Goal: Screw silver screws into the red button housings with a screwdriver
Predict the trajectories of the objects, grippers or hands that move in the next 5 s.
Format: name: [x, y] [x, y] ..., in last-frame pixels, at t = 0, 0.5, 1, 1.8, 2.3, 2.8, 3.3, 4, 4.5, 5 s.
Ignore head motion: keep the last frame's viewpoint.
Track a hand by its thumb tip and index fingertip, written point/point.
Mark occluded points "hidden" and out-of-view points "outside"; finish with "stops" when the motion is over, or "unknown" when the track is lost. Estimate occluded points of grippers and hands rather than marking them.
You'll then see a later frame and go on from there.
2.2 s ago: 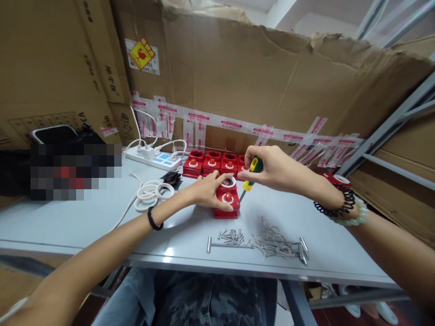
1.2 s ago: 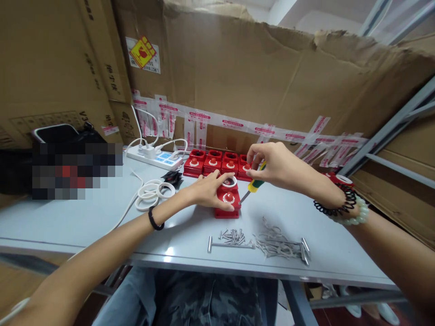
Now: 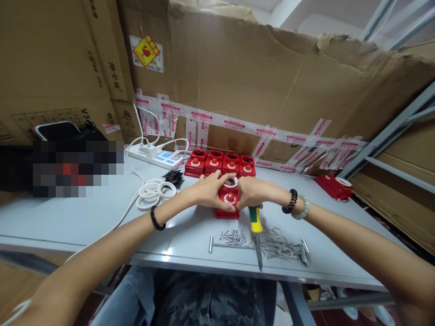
green and yellow screwdriver: [256, 225] [258, 257] [255, 213] [258, 187] [256, 184] [259, 185] stops
red housing base plate: [227, 215] [225, 214] [229, 215] [235, 211] stops
left hand: [232, 211]/[236, 175] [232, 209]/[235, 175] [227, 215]/[232, 173] [234, 208]/[238, 183] stops
right hand: [239, 209]/[244, 205] [240, 233]/[242, 233] [243, 184]/[248, 188] [253, 159]/[257, 166] [255, 153]/[257, 162] [256, 153]/[258, 161] [256, 154]/[258, 160] stops

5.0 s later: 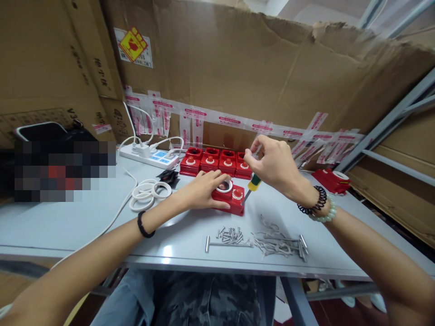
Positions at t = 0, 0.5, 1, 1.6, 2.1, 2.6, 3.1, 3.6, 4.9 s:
right hand: [248, 151]/[252, 154] [241, 161]/[255, 157] [240, 181]/[241, 175] [243, 183]/[243, 173] [248, 183]/[248, 166] [253, 166]/[256, 164] [257, 166]/[256, 158] [254, 172]/[251, 161] [255, 172]/[250, 159]

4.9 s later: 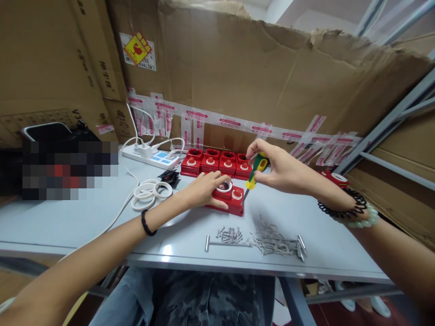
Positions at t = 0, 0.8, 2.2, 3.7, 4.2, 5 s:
green and yellow screwdriver: [251, 180] [251, 177] [235, 219] [281, 187] stops
red button housing cover: [230, 193] [231, 194] [230, 192] [249, 168] stops
red housing base plate: [230, 208] [231, 209] [221, 208] [228, 205] stops
white plastic ring: [224, 186] [225, 186] [225, 185] [243, 157] [244, 156] [240, 161]
small black plastic insert: hidden hidden hidden [220, 189] [213, 175] hidden
left hand: [228, 207]/[230, 183] [229, 207]/[230, 184] [228, 205]/[229, 183] [228, 196]/[234, 186] [220, 179]/[225, 170] [194, 191]/[195, 180]
right hand: [254, 173]/[250, 160] [246, 165]/[247, 157] [237, 225]/[236, 230] [253, 178]/[257, 162] [253, 177]/[258, 161] [251, 180]/[254, 165]

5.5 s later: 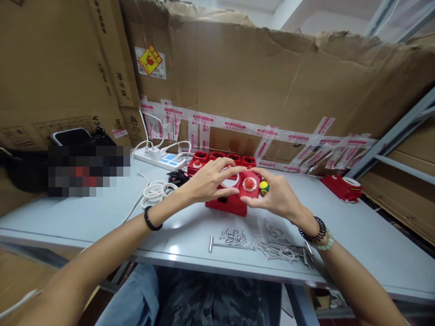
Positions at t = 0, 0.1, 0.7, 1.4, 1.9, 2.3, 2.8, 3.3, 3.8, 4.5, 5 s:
green and yellow screwdriver: [266, 190] [268, 190] [304, 218] [292, 230] [274, 191] [280, 197] [277, 197] [266, 189] [271, 186] [275, 203] [271, 190]
red button housing cover: [242, 183] [243, 183] [270, 194] [270, 197] [253, 185] [256, 182] [254, 183] [244, 188] [253, 175] [249, 178] [232, 189]
white plastic ring: [230, 179] [231, 179] [246, 193] [247, 185] [236, 182] [244, 178] [242, 179] [230, 180] [157, 181] hidden hidden
left hand: [238, 192]/[243, 168] [240, 193]/[244, 170] [250, 215]/[254, 190] [252, 206]/[258, 176] [244, 159]/[246, 190] [247, 185]/[251, 162] [244, 195]/[247, 165] [232, 165]/[234, 180] [167, 186]/[166, 177] [246, 207]/[254, 157] [223, 202]/[240, 175]
right hand: [244, 197]/[249, 171] [243, 198]/[250, 172] [275, 162]/[270, 198] [271, 167]/[251, 186] [251, 205]/[254, 168] [252, 188]/[256, 166] [250, 192]/[254, 168] [248, 204]/[250, 171] [248, 196]/[257, 163] [244, 200]/[255, 166] [246, 195]/[250, 169]

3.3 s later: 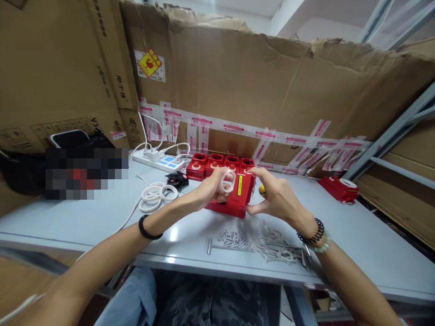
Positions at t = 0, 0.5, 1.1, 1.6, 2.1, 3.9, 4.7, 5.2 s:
green and yellow screwdriver: [263, 191] [268, 188] [272, 205] [268, 192] [264, 202] hidden [301, 216] [274, 196]
red button housing cover: [241, 190] [250, 178] [246, 181] [229, 191] [234, 196] [259, 167] stops
red housing base plate: [226, 208] [226, 208] [226, 208] [226, 208] [232, 211] [258, 180] stops
white plastic ring: [228, 182] [155, 183] hidden hidden hidden hidden hidden hidden
red button housing with white ring: [339, 188] [339, 188] [339, 188] [339, 188] [339, 188] hidden [257, 199] [228, 200]
left hand: [230, 168]/[232, 182] [165, 188]/[165, 180] [244, 209]/[251, 159] [221, 204]/[238, 177] [229, 211]/[238, 177] [225, 211]/[231, 191] [228, 208]/[237, 185] [225, 214]/[239, 179]
right hand: [245, 206]/[247, 173] [246, 198]/[254, 166] [242, 202]/[252, 169] [244, 197]/[247, 172] [240, 212]/[243, 195] unknown

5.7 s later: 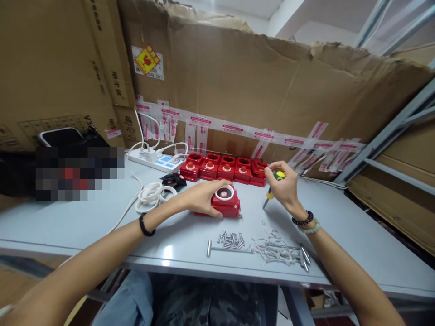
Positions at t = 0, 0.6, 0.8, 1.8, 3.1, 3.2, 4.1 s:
green and yellow screwdriver: [273, 190] [272, 179] [271, 179] [272, 178] [260, 177] [258, 178] [258, 186]
red button housing with white ring: [222, 202] [217, 183] [218, 181] [218, 180] [215, 178] stops
left hand: [221, 216]/[233, 184] [219, 194]/[223, 169] [219, 194]/[222, 167] [220, 195]/[222, 165] [215, 187]/[219, 167] stops
right hand: [266, 170]/[267, 171] [278, 166]/[283, 170] [276, 167]/[281, 172] [279, 167]/[284, 171] [276, 166]/[272, 174] [273, 172]/[268, 174] [265, 177]/[267, 188]

